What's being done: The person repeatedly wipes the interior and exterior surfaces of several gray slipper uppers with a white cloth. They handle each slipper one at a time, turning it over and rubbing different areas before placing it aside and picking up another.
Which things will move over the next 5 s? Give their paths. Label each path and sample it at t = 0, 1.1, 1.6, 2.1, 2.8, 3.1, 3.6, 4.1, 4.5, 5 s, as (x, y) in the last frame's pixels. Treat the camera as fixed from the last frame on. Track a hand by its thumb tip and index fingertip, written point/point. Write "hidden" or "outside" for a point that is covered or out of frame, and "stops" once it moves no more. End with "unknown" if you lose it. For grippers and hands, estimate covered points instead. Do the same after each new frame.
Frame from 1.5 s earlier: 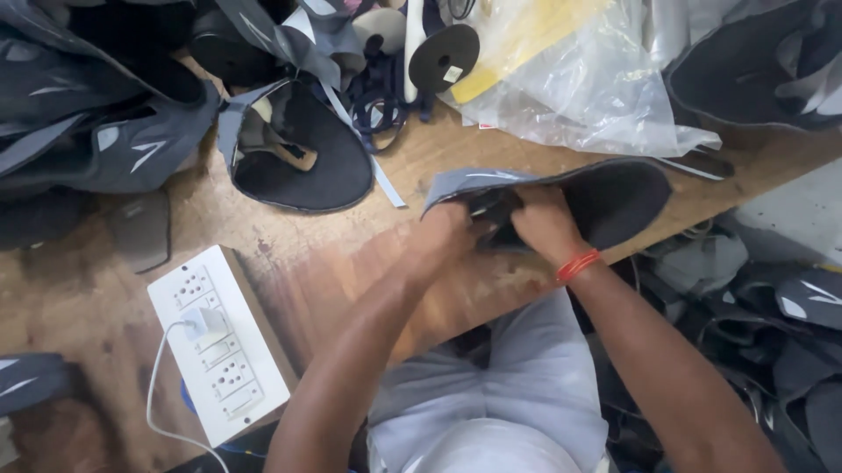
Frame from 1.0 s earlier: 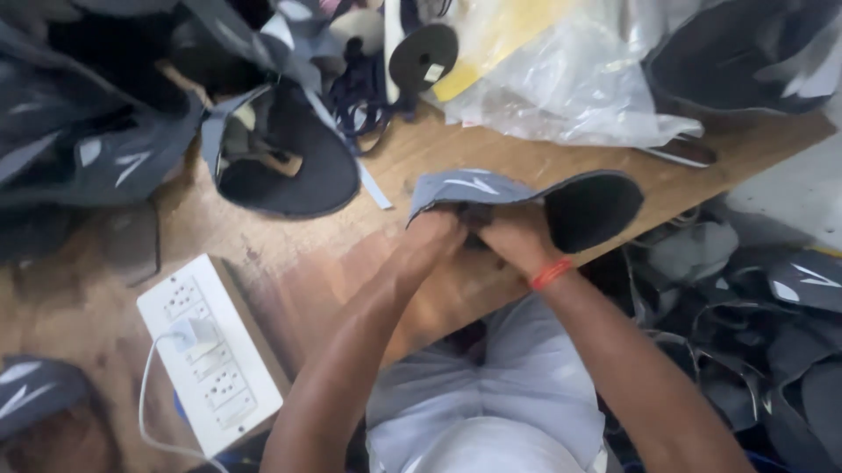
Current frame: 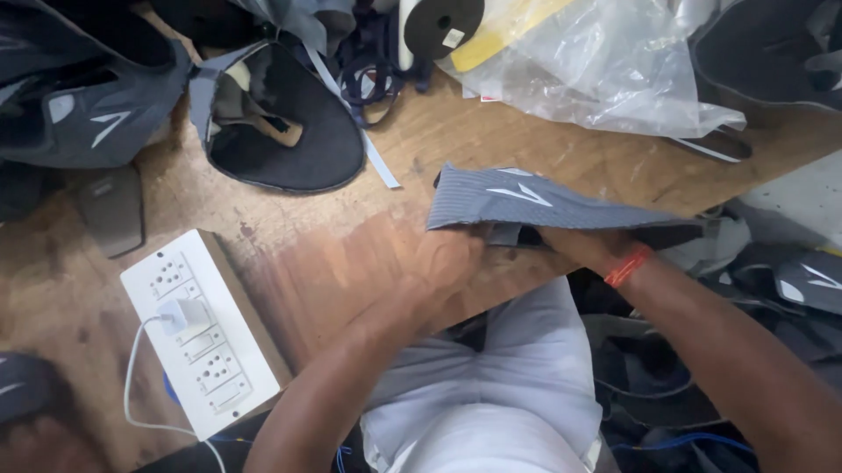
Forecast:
gray shoe upper with white logo: (539, 206) (545, 203) (540, 215) (553, 226) (601, 191) (616, 184) (731, 145) hidden hidden hidden
gray shoe upper with white logo: hidden (150, 83) (150, 83) (150, 83) (150, 83) (150, 83) (150, 83) (155, 60) outside (552, 267)
left hand: (479, 240)/(487, 225) (476, 275)/(500, 243) (537, 293)/(518, 225) (525, 302)/(521, 259) (512, 252)/(506, 188) (597, 281)/(577, 224) (607, 184)/(625, 145) (287, 32)/outside (26, 76)/outside (455, 299)/(515, 250)
right hand: (533, 207)/(527, 182) (526, 253)/(523, 196) (536, 279)/(516, 258) (447, 255)/(451, 225) (641, 225)/(640, 211) (623, 246)/(653, 174) (500, 228)/(489, 218) (477, 237)/(480, 233) (473, 237)/(479, 227) (601, 247)/(596, 201)

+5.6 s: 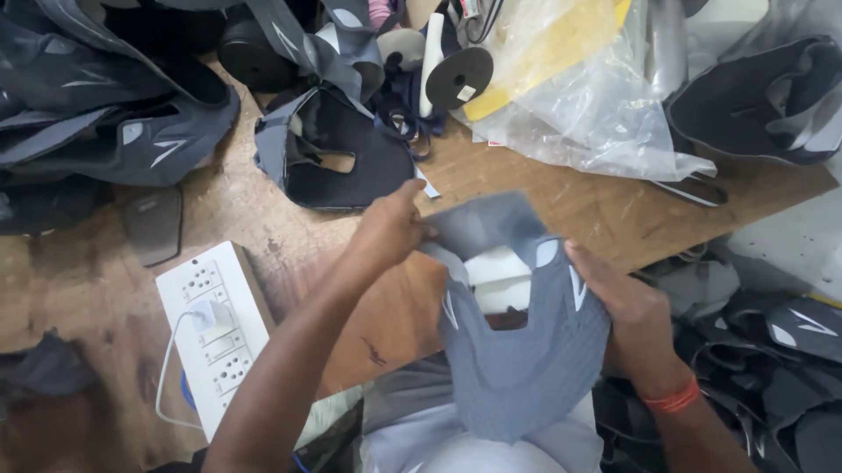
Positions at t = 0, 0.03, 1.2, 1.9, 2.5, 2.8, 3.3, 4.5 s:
gray shoe upper with white logo: (517, 319) (517, 321) (478, 231) (516, 210) (519, 179) (523, 174) (505, 189) (504, 223)
left hand: (432, 236)/(424, 186) (440, 235)/(435, 185) (488, 253)/(479, 225) (501, 247)/(502, 217) (515, 274)/(506, 248) (530, 298)/(506, 265) (521, 265)/(507, 228) (487, 244)/(484, 224)
right hand: (582, 293)/(573, 246) (578, 294)/(568, 246) (455, 256)/(453, 235) (513, 239)/(520, 230) (517, 223)/(516, 225) (500, 205)/(507, 204) (506, 240)/(490, 206) (505, 246)/(507, 204)

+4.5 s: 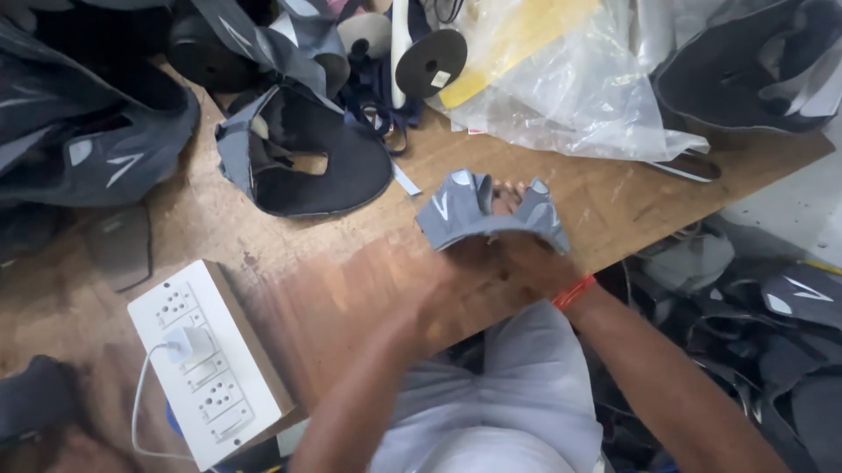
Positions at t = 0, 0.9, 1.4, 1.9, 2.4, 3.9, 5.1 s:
gray shoe upper with white logo: (491, 218) (508, 223) (490, 190) (490, 210) (494, 208) (457, 206) (474, 216)
left hand: (475, 237)/(471, 216) (463, 217)/(468, 197) (457, 232)/(465, 220) (481, 253)/(485, 213) (483, 228)/(494, 212) (462, 211)/(474, 192) (495, 244)/(496, 206)
right hand: (494, 240)/(492, 196) (508, 261)/(502, 220) (510, 247)/(497, 211) (506, 256)/(498, 221) (519, 248)/(503, 213) (507, 229)/(499, 204) (517, 255)/(504, 220)

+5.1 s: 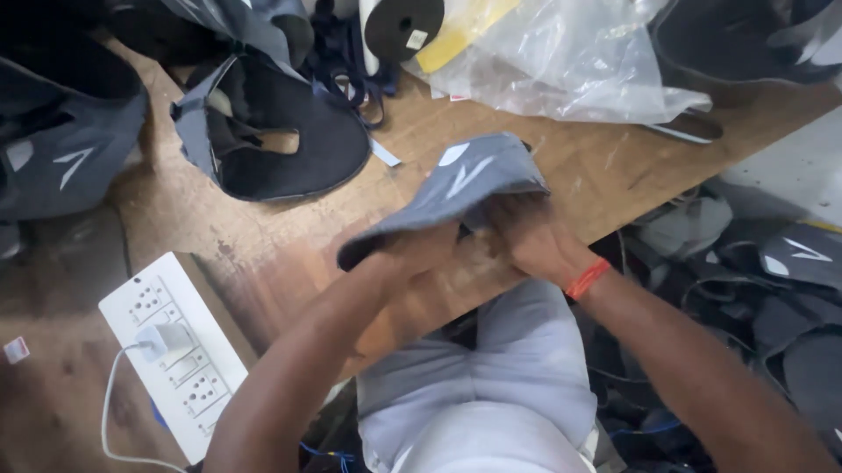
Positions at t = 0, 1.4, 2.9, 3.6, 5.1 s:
gray shoe upper with white logo: (454, 194) (446, 197) (522, 193) (528, 193) (726, 307)
left hand: (477, 223)/(477, 182) (478, 229)/(470, 188) (472, 222)/(468, 209) (509, 267)/(490, 212) (621, 295)/(632, 283)
right hand: (499, 234)/(484, 198) (453, 274)/(449, 259) (497, 199)/(488, 171) (526, 220)/(506, 190) (408, 334)/(392, 310)

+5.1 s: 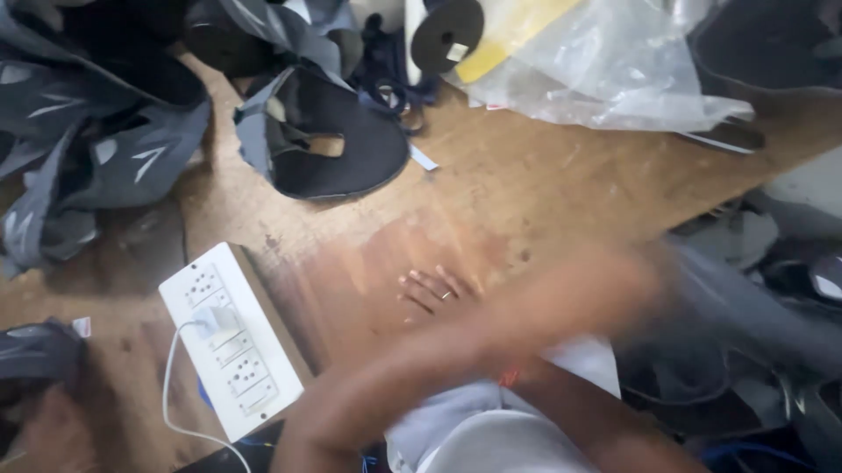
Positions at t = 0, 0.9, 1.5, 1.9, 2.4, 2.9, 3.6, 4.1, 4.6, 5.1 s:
gray shoe upper with white logo: (289, 24) outside (530, 307) (517, 301) (551, 330) (481, 284) (464, 193) (499, 155) (494, 160) (505, 136)
left hand: (635, 295)/(647, 284) (239, 27)/(236, 29) (500, 280)/(516, 268) (498, 255)/(491, 201) (418, 216)/(432, 177) (460, 170)/(477, 109) (473, 232)/(487, 195) (488, 187)/(486, 181) (535, 255)/(507, 205) (518, 242)/(503, 204)
right hand: (423, 329)/(407, 305) (445, 285)/(443, 256) (558, 281)/(541, 219) (574, 277)/(573, 225) (616, 265)/(592, 226) (553, 232)/(522, 190) (475, 246)/(442, 204) (516, 199)/(518, 179) (515, 186)/(516, 179) (505, 178)/(498, 173)

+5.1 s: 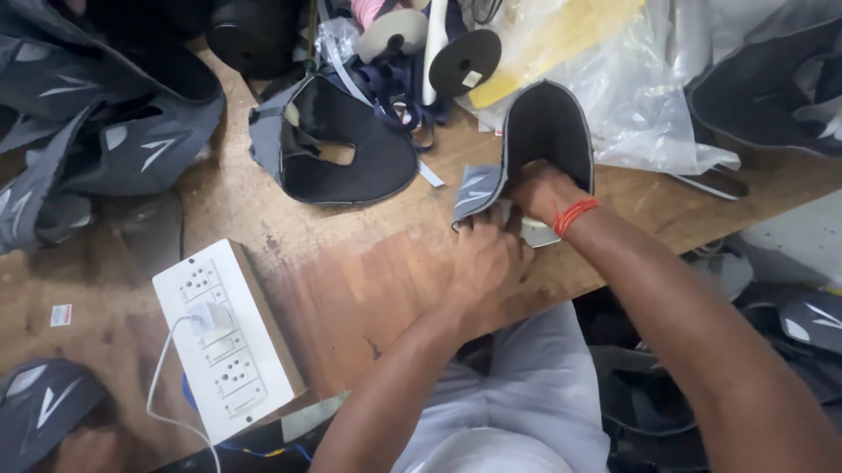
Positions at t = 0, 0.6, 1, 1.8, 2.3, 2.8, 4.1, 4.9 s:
gray shoe upper with white logo: (529, 160) (527, 188) (522, 207) (532, 206) (504, 184) (502, 190) (527, 221) (534, 197)
left hand: (531, 263)/(519, 225) (527, 265)/(523, 225) (531, 265)/(532, 233) (528, 224)/(531, 214) (472, 210)/(477, 212) (480, 248)/(493, 215) (517, 251)/(531, 227) (517, 268)/(511, 255)
right hand: (516, 199)/(509, 194) (523, 211)/(518, 216) (528, 223)/(515, 194) (518, 263)/(515, 215) (527, 251)/(524, 244) (522, 244)/(514, 232) (539, 252)/(524, 213) (553, 237)/(547, 220)

